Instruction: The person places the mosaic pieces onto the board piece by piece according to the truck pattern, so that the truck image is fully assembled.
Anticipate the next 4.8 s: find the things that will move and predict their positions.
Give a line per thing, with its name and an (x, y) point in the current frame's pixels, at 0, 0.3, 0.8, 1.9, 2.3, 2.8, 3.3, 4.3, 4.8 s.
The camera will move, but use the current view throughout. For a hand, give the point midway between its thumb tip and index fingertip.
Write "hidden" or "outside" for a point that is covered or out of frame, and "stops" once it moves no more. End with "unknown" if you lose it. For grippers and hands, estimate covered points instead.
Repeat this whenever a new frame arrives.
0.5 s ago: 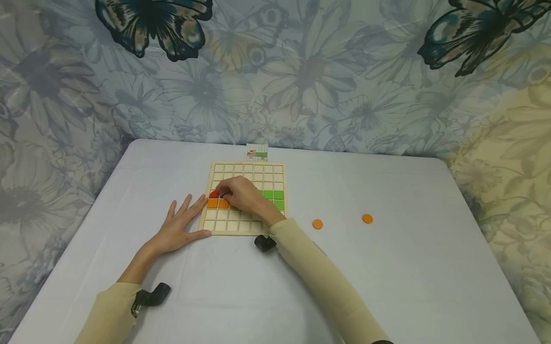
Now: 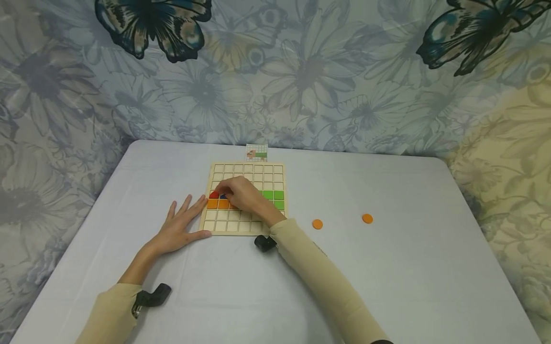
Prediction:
orange round mosaic piece: (318, 224) (318, 224) (318, 224) (318, 224) (317, 224) (314, 222) (291, 218) (254, 214) (235, 211)
right hand: (228, 194) (231, 192) (255, 201) (318, 218) (324, 226) (320, 221) (297, 217) (257, 214) (237, 212)

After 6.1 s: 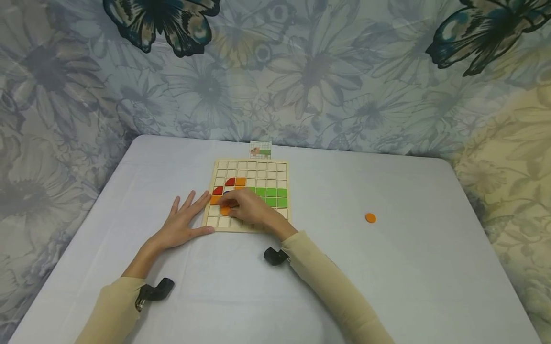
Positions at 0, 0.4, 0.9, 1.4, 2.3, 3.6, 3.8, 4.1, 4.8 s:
orange round mosaic piece: (370, 218) (370, 218) (370, 218) (370, 218) hidden (370, 218) (368, 217) (357, 215) (327, 215)
right hand: (228, 209) (233, 209) (262, 201) (286, 189) (332, 201) (378, 218) (375, 217) (365, 216) (331, 215)

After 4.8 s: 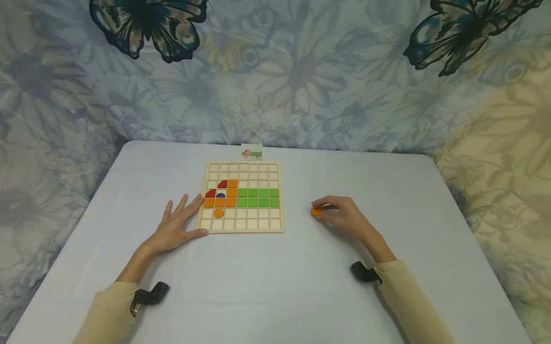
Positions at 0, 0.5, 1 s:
orange round mosaic piece: (317, 212) (280, 211) hidden
right hand: (321, 212) (285, 212) unknown

